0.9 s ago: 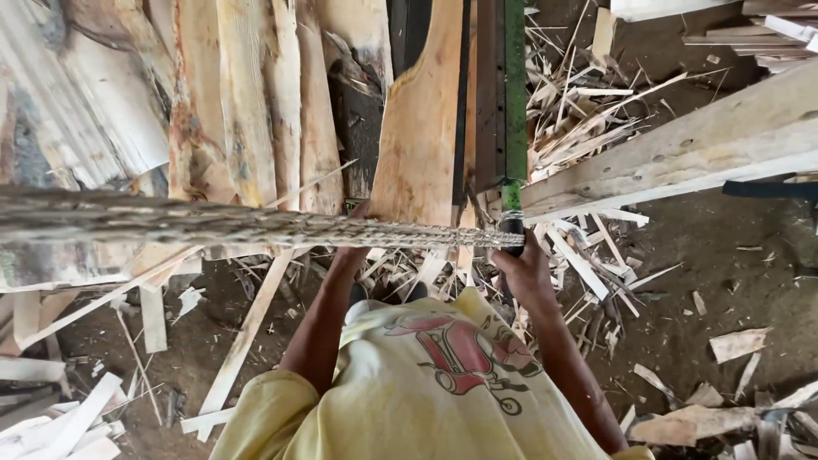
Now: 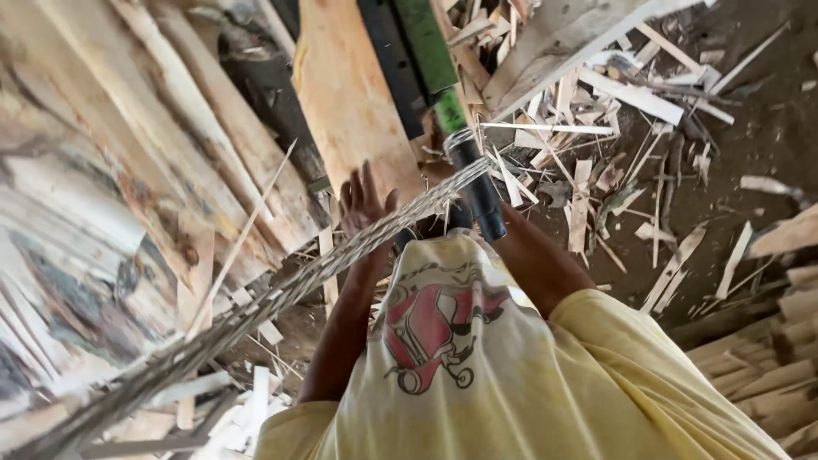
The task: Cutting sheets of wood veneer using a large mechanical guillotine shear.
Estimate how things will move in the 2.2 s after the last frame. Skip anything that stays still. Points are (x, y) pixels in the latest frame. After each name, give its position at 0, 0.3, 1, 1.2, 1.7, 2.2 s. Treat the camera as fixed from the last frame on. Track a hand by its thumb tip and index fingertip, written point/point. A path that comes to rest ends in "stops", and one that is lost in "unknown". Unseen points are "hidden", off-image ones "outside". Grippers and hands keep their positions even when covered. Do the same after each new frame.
wide wood veneer sheet: (351, 109) (355, 82) (347, 60) (346, 65) (344, 68) (345, 73)
left hand: (395, 188)/(361, 163) (428, 157)/(387, 119) (425, 155)/(382, 117) (425, 157)/(381, 121) stops
right hand: (486, 150)/(487, 144) (477, 145)/(480, 140) (466, 155)/(473, 159) (466, 152)/(482, 147) (463, 149)/(479, 138) (470, 149)/(472, 147)

